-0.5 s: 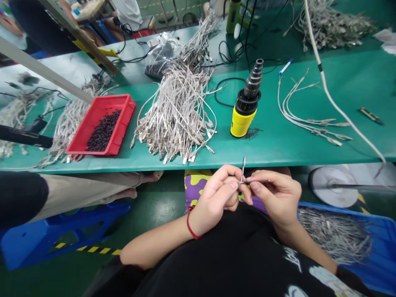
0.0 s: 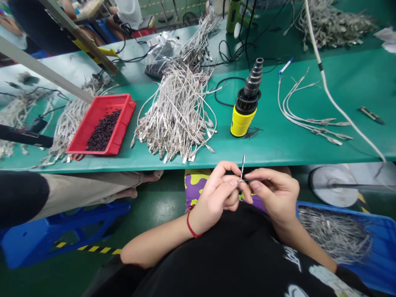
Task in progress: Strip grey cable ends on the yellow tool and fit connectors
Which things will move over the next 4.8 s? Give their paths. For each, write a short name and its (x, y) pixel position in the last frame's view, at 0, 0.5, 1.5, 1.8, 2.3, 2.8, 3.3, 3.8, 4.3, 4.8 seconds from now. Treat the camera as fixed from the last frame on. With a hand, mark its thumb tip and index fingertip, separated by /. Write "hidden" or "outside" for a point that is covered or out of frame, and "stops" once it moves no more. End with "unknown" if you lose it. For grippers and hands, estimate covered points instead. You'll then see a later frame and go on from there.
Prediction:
grey cable with metal connector: (240, 181) (244, 180) (246, 173) (245, 172) (239, 210) (239, 206) (239, 206) (240, 203) (234, 200) (234, 202)
thin black heat-shrink sleeve: (247, 181) (241, 161) (242, 153) (240, 152) (231, 157) (232, 160) (233, 163) (233, 166) hidden hidden
left hand: (238, 178)/(239, 177) (248, 186)/(231, 181) (249, 176)/(240, 176) (249, 175)/(238, 175) (247, 169)/(241, 156) (247, 169)/(240, 166) (248, 176)/(242, 171) (250, 175)/(244, 163) (242, 169)/(236, 165) (239, 171)/(236, 166)

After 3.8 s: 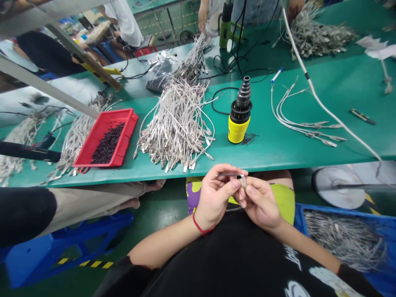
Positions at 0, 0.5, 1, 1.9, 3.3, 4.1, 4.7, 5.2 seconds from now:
grey cable with metal connector: (235, 209) (229, 207) (229, 208) (232, 208) (225, 148) stops
left hand: (242, 183)/(236, 172) (235, 177)/(230, 174) (232, 179)/(230, 175) (235, 178)/(232, 174) (207, 177)/(212, 179) stops
right hand: (248, 187)/(242, 200) (242, 185)/(237, 196) (242, 185)/(237, 198) (245, 184)/(238, 198) (266, 68)/(257, 86) (260, 72)/(252, 88) (261, 76)/(252, 89) (265, 76)/(255, 89)

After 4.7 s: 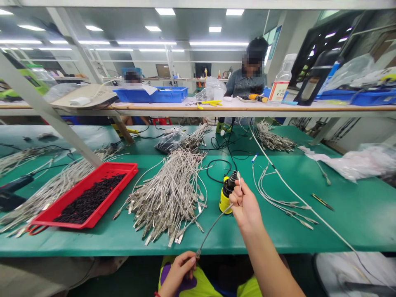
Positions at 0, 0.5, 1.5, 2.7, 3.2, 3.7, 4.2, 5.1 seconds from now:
grey cable with metal connector: (216, 221) (217, 221) (218, 222) (225, 221) (245, 224) (244, 216) (240, 214) (240, 215)
left hand: (196, 257)/(198, 261) (196, 258)/(198, 261) (196, 257)/(197, 261) (197, 257)/(198, 261) (213, 250)/(216, 253) (213, 245)/(217, 245) (210, 240)/(214, 240) (210, 240)/(214, 239)
right hand: (242, 178)/(237, 183) (243, 179)/(239, 184) (247, 179)/(242, 185) (257, 180)/(251, 185) (249, 185)/(248, 182) (245, 183)/(242, 179) (242, 181)/(240, 179) (243, 184)/(240, 182)

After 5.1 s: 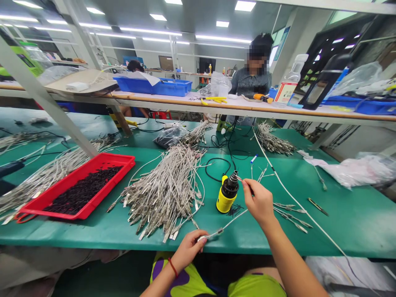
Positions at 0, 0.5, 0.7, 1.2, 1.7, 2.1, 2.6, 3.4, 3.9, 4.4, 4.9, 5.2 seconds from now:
grey cable with metal connector: (239, 216) (238, 217) (238, 217) (238, 217) (237, 217) (235, 221) (236, 222) (237, 222) (246, 219) (243, 214) (243, 211) (242, 208)
left hand: (207, 239)/(210, 238) (207, 239)/(210, 238) (207, 239)/(210, 239) (207, 239)/(210, 239) (207, 239)/(210, 239) (207, 239)/(209, 240) (206, 240)/(209, 240) (206, 240)/(209, 241) (208, 242)/(211, 242) (211, 248)/(215, 246) (210, 247)/(213, 244) (209, 246)/(213, 243)
right hand: (244, 185)/(241, 183) (243, 187)/(240, 185) (243, 188)/(241, 186) (242, 190)/(239, 188) (242, 192)/(239, 190) (257, 184)/(251, 189) (253, 181)/(253, 185) (244, 180)/(246, 183) (255, 185)/(252, 186) (250, 188)/(242, 187) (254, 190)/(246, 191) (253, 187)/(244, 189)

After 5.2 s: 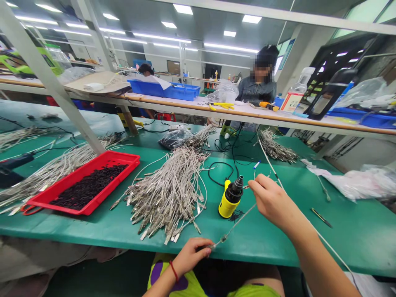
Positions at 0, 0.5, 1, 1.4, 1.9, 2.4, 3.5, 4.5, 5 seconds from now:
grey cable with metal connector: (247, 214) (246, 211) (246, 208) (249, 210) outside outside (216, 255) (193, 217) hidden
left hand: (212, 250)/(215, 248) (211, 250)/(215, 248) (210, 248)/(215, 246) (211, 250)/(215, 247) (227, 262)/(235, 259) (253, 279)/(262, 269) (216, 236)/(217, 236) (192, 214)/(191, 212) unknown
right hand: (259, 192)/(251, 194) (256, 185)/(249, 188) (254, 181)/(246, 181) (263, 175)/(258, 173) (254, 254)/(250, 267) (249, 272)/(244, 279) (217, 260)/(210, 272) (198, 233)/(194, 230) (267, 211)/(271, 207)

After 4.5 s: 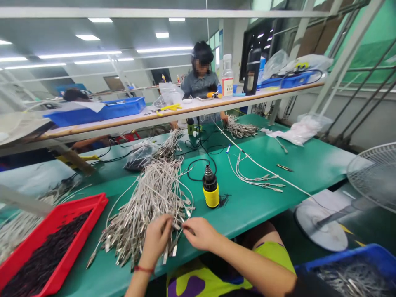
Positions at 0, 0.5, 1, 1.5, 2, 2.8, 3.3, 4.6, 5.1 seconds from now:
grey cable with metal connector: (243, 176) (244, 176) (251, 158) (277, 226) (217, 249) (222, 250) (213, 240) (224, 230) (221, 232)
thin black heat-shrink sleeve: hidden hidden hidden hidden hidden (224, 196) (236, 199) (232, 239) (232, 241)
right hand: (186, 234)/(182, 233) (243, 183)/(245, 178) (262, 162)/(258, 165) (296, 208)/(286, 212) (213, 256)/(215, 279) (225, 200)/(223, 196) (238, 198)/(235, 198) (235, 241)/(237, 238) (237, 245)/(241, 243)

